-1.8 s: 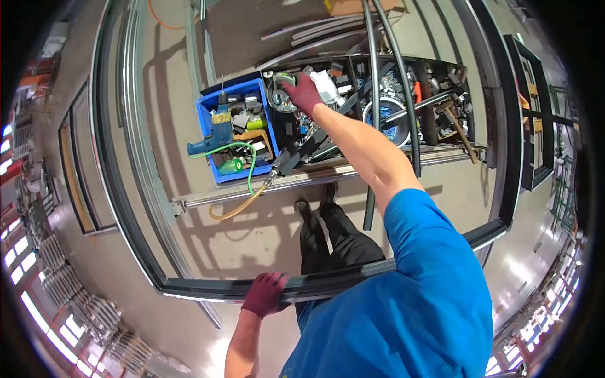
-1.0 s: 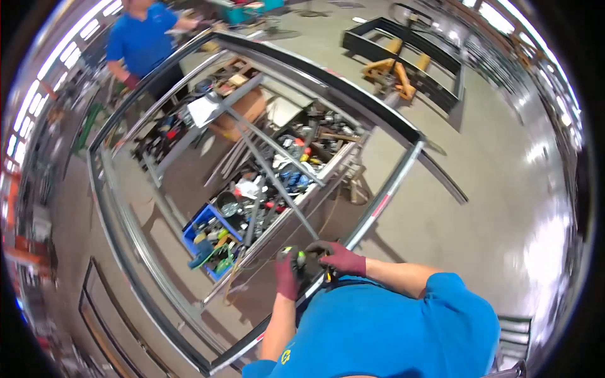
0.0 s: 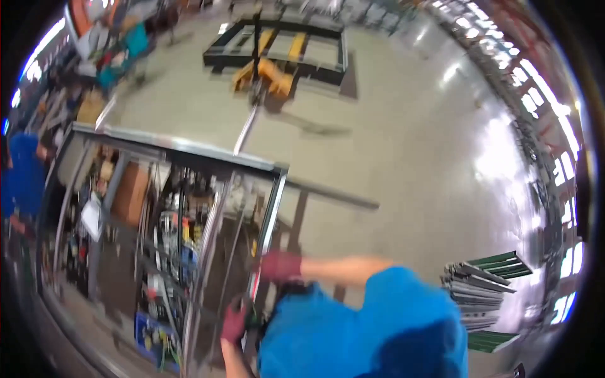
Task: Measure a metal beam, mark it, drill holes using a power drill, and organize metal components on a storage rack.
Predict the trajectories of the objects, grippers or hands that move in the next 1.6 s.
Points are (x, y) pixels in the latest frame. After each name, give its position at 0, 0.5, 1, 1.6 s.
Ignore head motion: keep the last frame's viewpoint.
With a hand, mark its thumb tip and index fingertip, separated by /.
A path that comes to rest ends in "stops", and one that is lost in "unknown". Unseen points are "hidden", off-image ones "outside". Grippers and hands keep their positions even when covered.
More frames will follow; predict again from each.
green and black tape measure: (251, 318) (247, 326) (246, 335) (243, 369)
yellow pencil: (262, 213) (293, 146) (309, 133) (230, 308)
left hand: (248, 304)/(249, 302) (247, 318)/(250, 321) (249, 332)/(251, 334) (243, 370)/(240, 370)
right hand: (264, 276)/(255, 271) (281, 154)/(286, 159) (297, 141)/(298, 134) (233, 305)/(220, 306)

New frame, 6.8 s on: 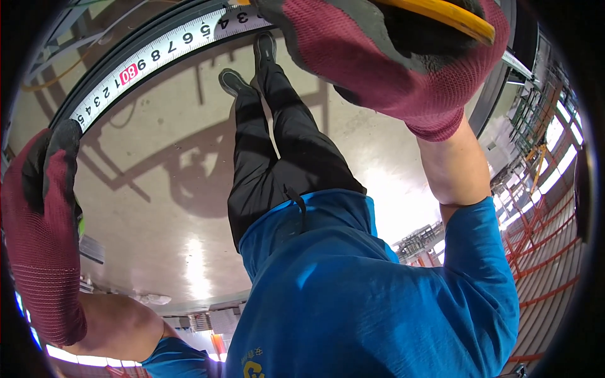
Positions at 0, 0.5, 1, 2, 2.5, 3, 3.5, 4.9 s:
yellow pencil: hidden (426, 8) (481, 6) outside outside outside outside (456, 53)
left hand: (73, 176)/(66, 160) (87, 148)/(78, 131) (75, 159)/(67, 140) (70, 149)/(64, 127) (69, 156)/(60, 132) (63, 151)/(55, 126) (64, 163)/(57, 141) (70, 185)/(65, 155)

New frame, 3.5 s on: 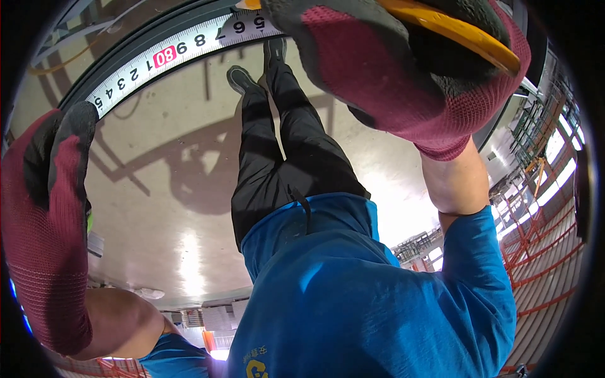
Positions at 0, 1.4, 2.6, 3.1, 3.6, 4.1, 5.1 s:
yellow pencil: (437, 21) (477, 76) hidden hidden hidden hidden hidden
left hand: (71, 151)/(64, 127) (77, 175)/(72, 142) unknown
right hand: (395, 32)/outside (446, 35)/outside unknown

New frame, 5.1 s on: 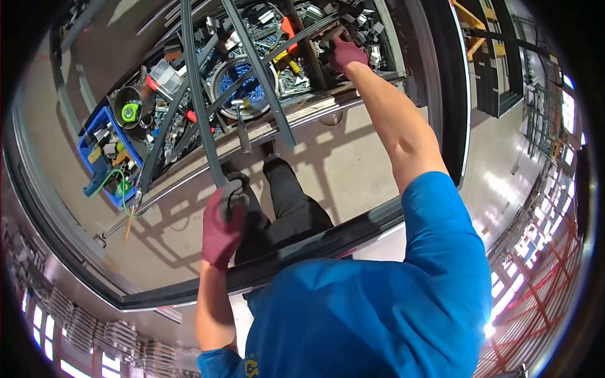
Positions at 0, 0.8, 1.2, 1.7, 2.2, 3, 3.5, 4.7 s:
wooden-handled hammer: (342, 47) (304, 257) (359, 274) (343, 283) (321, 273) (301, 272) (266, 245) (215, 208)
short dark metal profile piece: (236, 199) (210, 251) (225, 259) (226, 259) (226, 263) stops
left hand: (240, 203)/(236, 187) (216, 261)/(212, 238) (221, 263)/(225, 248) (225, 265)/(225, 251) (230, 275)/(223, 252) (233, 273)/(226, 251) (233, 276)/(227, 254) (235, 284)/(225, 256)
right hand: (329, 59)/(336, 43) (291, 268)/(293, 241) (350, 282)/(358, 261) (335, 290)/(342, 270) (305, 280)/(307, 256) (285, 282)/(281, 258) (266, 262)/(254, 237) (226, 231)/(217, 213)

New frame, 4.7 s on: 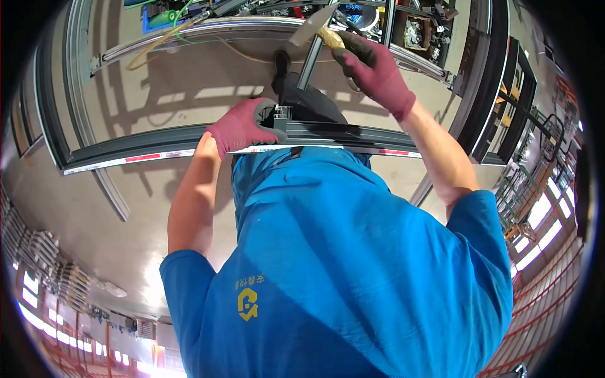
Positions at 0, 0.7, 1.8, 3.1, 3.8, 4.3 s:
wooden-handled hammer: (337, 43) (308, 72) (315, 88) (425, 46) (432, 54) (432, 54)
blue power drill with yellow tape: outside outside outside outside outside (143, 92)
left hand: (276, 142)/(275, 110) (278, 142)/(277, 114) (274, 141)/(274, 111) (198, 18)/(188, 10) outside (132, 117)/(122, 97)
right hand: (338, 64)/(333, 49) (321, 83)/(315, 65) (327, 102)/(325, 82) (423, 40)/(435, 40) (344, 76)/(346, 57) (213, 131)/(170, 41)

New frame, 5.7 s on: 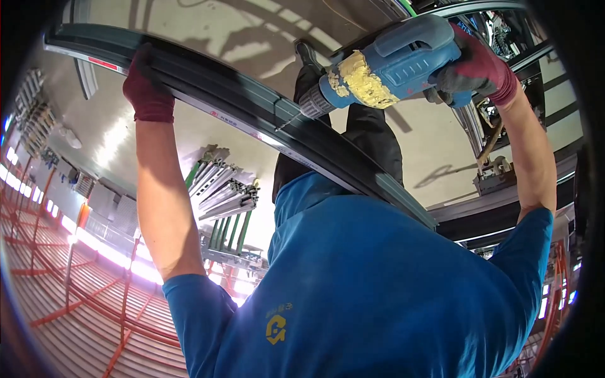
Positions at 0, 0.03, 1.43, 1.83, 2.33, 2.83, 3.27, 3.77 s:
blue power drill with yellow tape: (392, 68) (393, 69) (407, 48) (423, 39) (443, 39) (411, 40) (411, 33) (388, 50)
left hand: (145, 47)/(149, 44) (145, 48)/(149, 44) (142, 41)/(155, 45) (151, 37)/(159, 40) (151, 20)/(165, 17) (143, 38)/(155, 37) (143, 38)/(156, 38) (141, 58)/(143, 44)
right hand: (445, 73)/(415, 36) (446, 72)/(414, 34) (450, 54)/(421, 28) (470, 55)/(435, 34) (505, 66)/(461, 49) (466, 42)/(431, 24) (472, 37)/(436, 18) (472, 40)/(443, 21)

